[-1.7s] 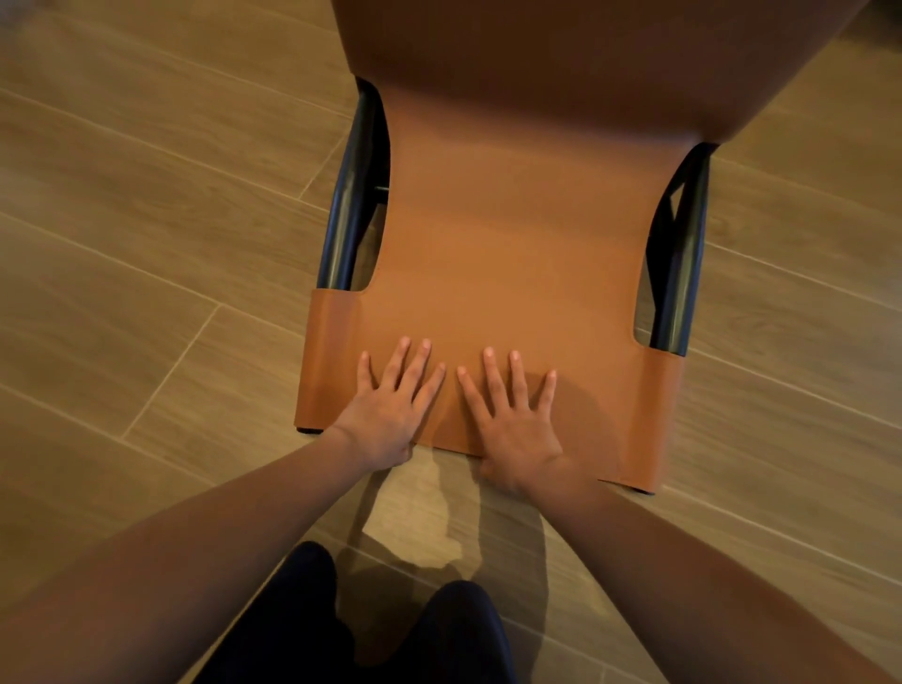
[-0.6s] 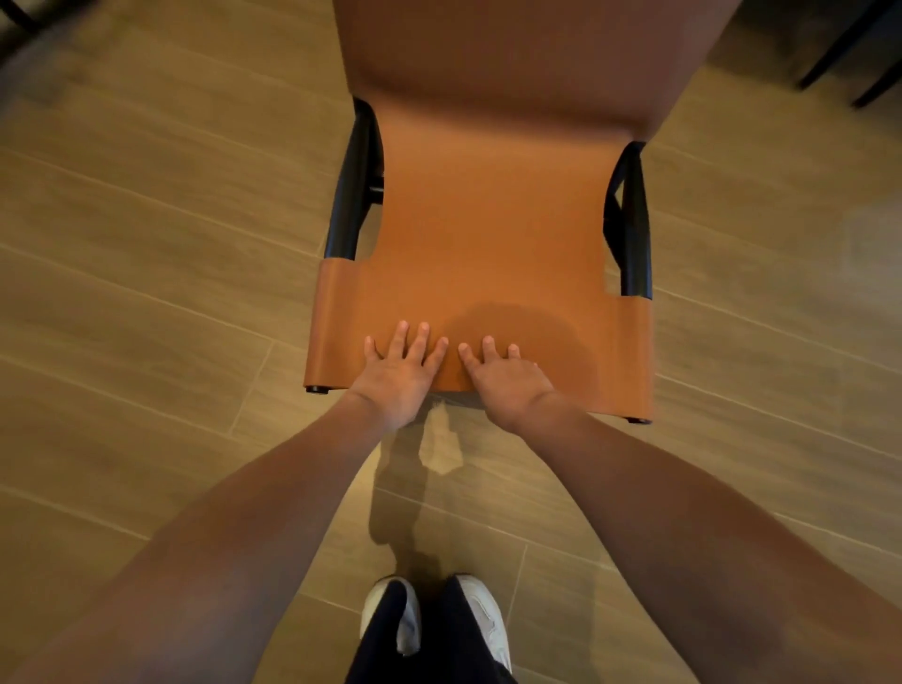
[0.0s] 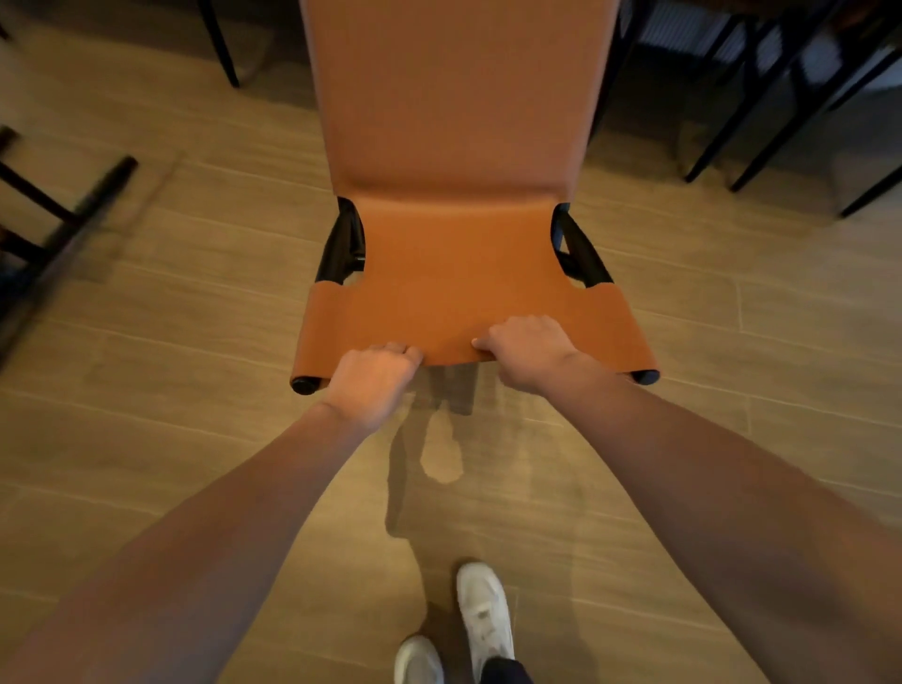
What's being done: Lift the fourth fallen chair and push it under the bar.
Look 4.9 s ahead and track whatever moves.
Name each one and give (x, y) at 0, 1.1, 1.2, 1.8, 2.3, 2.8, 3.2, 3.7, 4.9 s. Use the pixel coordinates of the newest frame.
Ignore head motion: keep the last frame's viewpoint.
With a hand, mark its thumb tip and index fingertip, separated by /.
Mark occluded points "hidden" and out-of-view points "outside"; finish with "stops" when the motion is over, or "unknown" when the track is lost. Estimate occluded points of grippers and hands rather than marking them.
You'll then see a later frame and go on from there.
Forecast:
tan leather chair with black frame: (458, 205) outside outside outside outside outside outside outside outside
left hand: (389, 365)/(414, 349) outside outside outside outside outside outside outside outside
right hand: (498, 346)/(475, 340) outside outside outside outside outside outside outside outside

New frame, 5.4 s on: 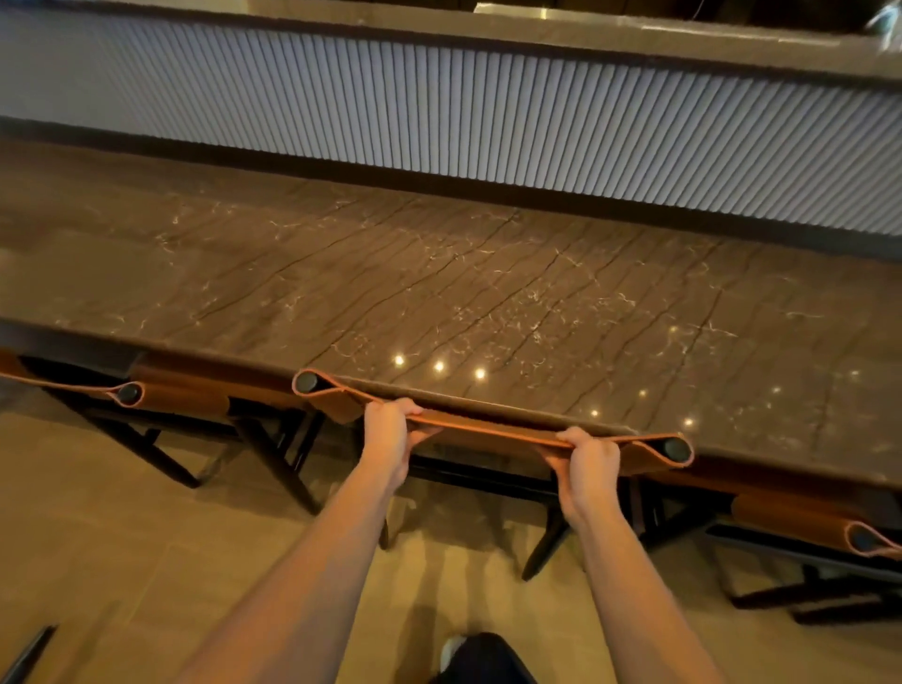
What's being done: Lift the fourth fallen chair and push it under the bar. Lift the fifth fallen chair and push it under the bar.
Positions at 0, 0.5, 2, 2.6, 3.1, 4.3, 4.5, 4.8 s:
tan leather chair with black frame: (486, 451) (479, 488) outside hidden hidden hidden hidden hidden
left hand: (417, 412)/(413, 400) (420, 453)/(421, 443) outside unknown
right hand: (559, 436)/(569, 427) (557, 481)/(561, 478) outside unknown

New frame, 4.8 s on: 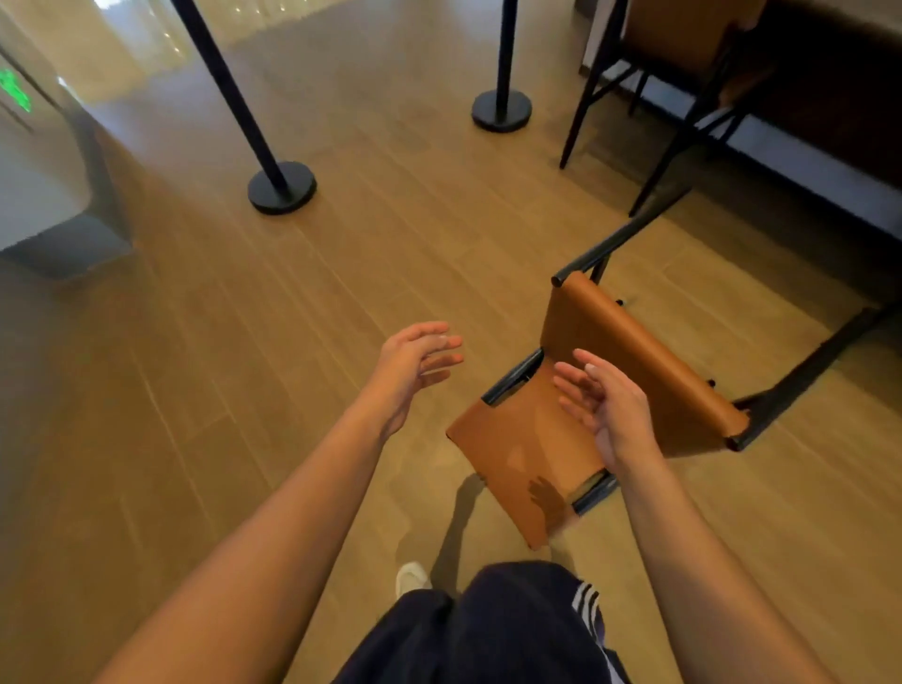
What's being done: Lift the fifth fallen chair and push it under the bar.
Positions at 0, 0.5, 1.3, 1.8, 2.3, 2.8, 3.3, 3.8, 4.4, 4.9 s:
tan leather chair with black frame: (585, 402) (585, 402) (585, 402) (585, 402) (585, 402) (562, 418) (566, 415) (602, 383) (693, 290) (755, 219)
left hand: (444, 337)/(452, 326) (478, 325)/(488, 318) (486, 427)/(493, 414) (484, 454)/(493, 438) (472, 460)/(497, 449) (471, 454)/(495, 451) (470, 458)/(495, 452) (490, 430)/(519, 426) (581, 314)/(602, 318) (663, 222)/(682, 223)
right hand: (587, 367)/(572, 353) (599, 388)/(594, 371) (532, 466)/(539, 451) (504, 484)/(517, 470) (494, 486)/(511, 462) (494, 492)/(510, 463) (499, 492)/(509, 468) (531, 475)/(533, 446) (652, 380)/(651, 358) (766, 292)/(765, 279)

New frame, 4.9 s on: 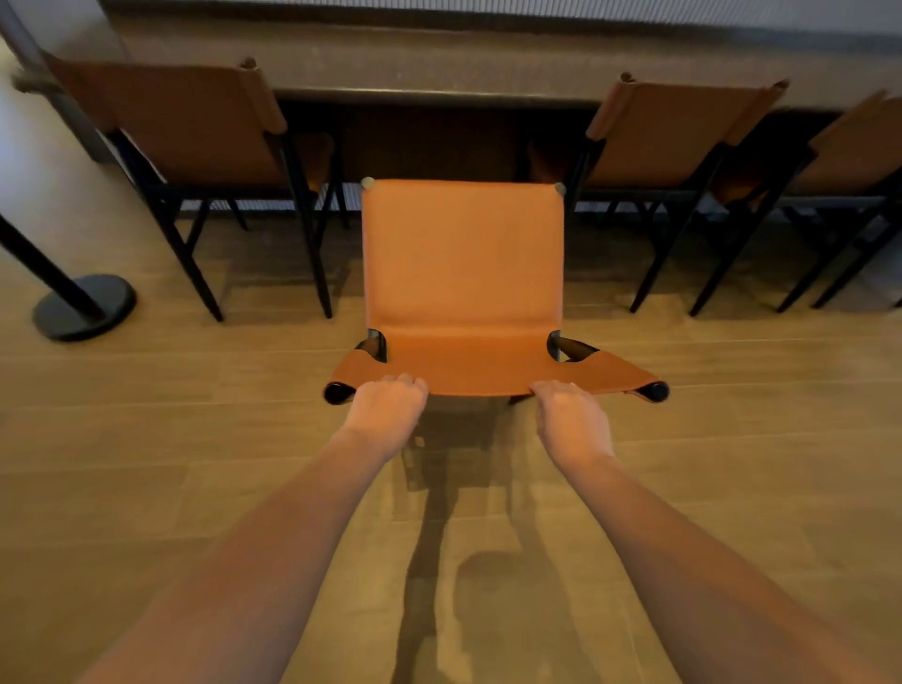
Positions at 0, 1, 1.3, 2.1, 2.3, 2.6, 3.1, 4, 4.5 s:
tan leather chair with black frame: (462, 317) (463, 250) (461, 245) (465, 248) (464, 249) (466, 241) (465, 200) (469, 146) (466, 105)
left hand: (396, 403)/(414, 385) (418, 218)/(416, 181) (419, 206)/(418, 170) (433, 169)/(425, 195) (426, 172)/(423, 195) (428, 177)/(422, 188) (422, 103)/(412, 115) (423, 26)/(420, 29) outside
right hand: (551, 400)/(533, 382) (524, 208)/(511, 193) (521, 191)/(511, 176) (538, 177)/(537, 196) (537, 188)/(538, 196) (533, 184)/(538, 185) (532, 114)/(535, 107) (522, 36)/(526, 31) (517, 8)/outside

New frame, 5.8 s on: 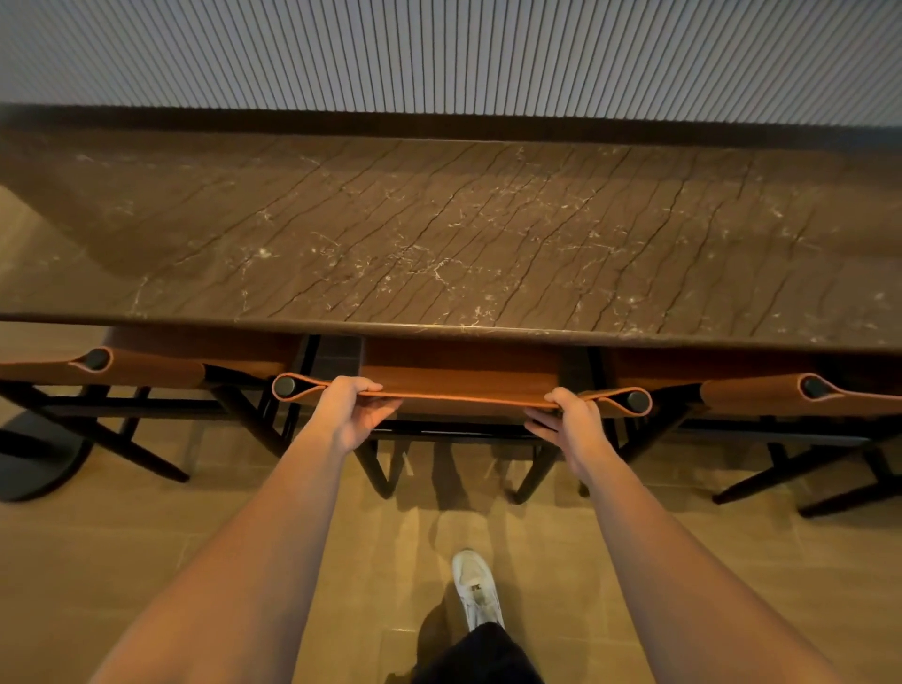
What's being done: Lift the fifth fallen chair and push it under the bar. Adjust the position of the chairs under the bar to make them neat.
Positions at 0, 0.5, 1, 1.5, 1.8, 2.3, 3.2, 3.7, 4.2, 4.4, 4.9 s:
tan leather chair with black frame: (113, 388) (113, 388) (113, 388) (113, 388) (113, 388) (113, 388) (113, 388) (113, 388) (118, 383) (127, 381) (134, 381)
left hand: (379, 392)/(386, 377) (381, 388)/(386, 375) (379, 374)/(382, 372) (351, 455)/(348, 430) (323, 542)/(324, 520) outside/(229, 624) outside outside outside outside outside
right hand: (544, 394)/(550, 390) (544, 393)/(555, 388) (555, 382)/(558, 389) (584, 484)/(565, 469) (640, 594)/(613, 564) (612, 673)/(586, 635) (97, 431)/(107, 429) (35, 373)/(54, 385) (95, 357)/(106, 352) (98, 359)/(110, 354) (84, 346)/(97, 357)

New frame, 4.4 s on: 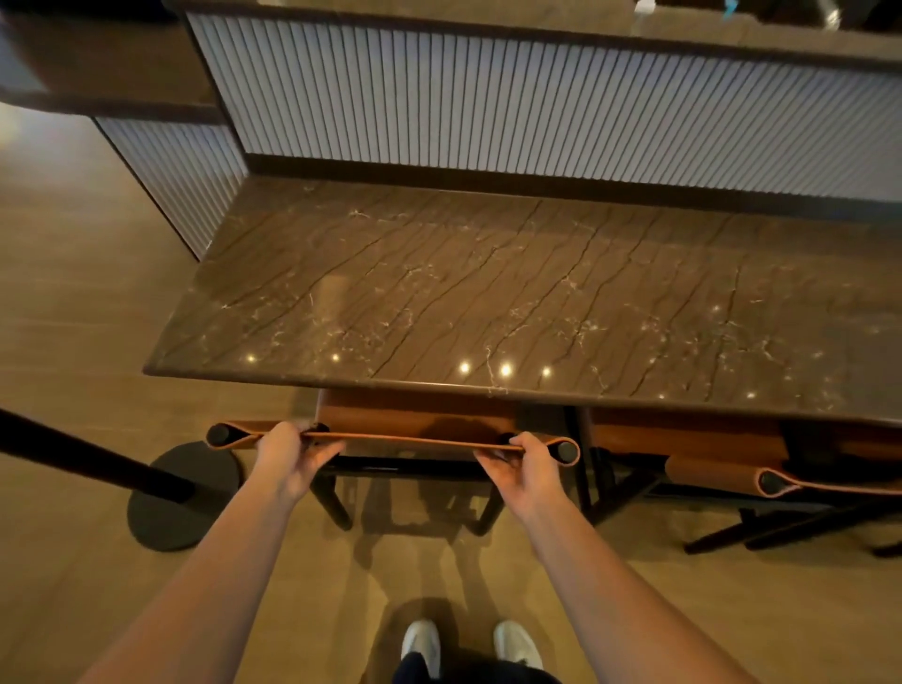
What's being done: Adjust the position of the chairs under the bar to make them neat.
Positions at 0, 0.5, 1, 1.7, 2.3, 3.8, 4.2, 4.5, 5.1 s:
tan leather chair with black frame: (754, 479) (754, 479) (754, 479) (754, 479) (779, 482) (811, 468) (829, 470) (846, 470) outside
left hand: (309, 432)/(314, 424) (321, 425)/(314, 422) (560, 497)/(533, 487) (856, 480)/(793, 476) (776, 466)/(757, 462) (768, 456)/(741, 445) (768, 458)/(757, 446) (769, 448)/(754, 444) outside
right hand: (503, 441)/(501, 434) (528, 435)/(515, 442) (765, 572)/(725, 570) outside outside outside outside outside outside

